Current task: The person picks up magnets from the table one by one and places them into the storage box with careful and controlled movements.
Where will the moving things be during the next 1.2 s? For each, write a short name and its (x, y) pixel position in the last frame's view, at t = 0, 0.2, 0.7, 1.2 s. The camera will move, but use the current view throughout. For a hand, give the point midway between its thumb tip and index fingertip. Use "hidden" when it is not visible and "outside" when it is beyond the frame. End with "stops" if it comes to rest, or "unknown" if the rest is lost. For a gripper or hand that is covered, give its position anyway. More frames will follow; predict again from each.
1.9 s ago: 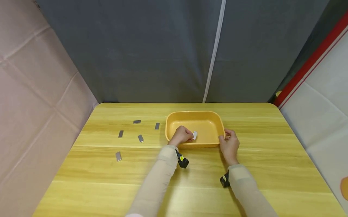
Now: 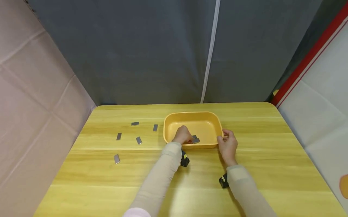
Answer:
left hand: (191, 141) (190, 142) (191, 140) (190, 132)

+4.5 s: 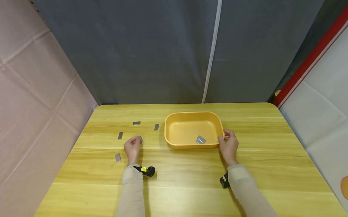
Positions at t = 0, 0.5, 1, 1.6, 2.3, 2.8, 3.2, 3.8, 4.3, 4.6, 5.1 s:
small gray rectangular magnet: (141, 140) (140, 140) (140, 138) (143, 139) (144, 139) (144, 139) (143, 139) (144, 139) (147, 137) (150, 133) (164, 130)
left hand: (137, 138) (138, 140) (140, 140) (142, 142) (142, 142) (142, 141) (141, 141) (142, 141) (145, 139) (149, 135) (163, 132)

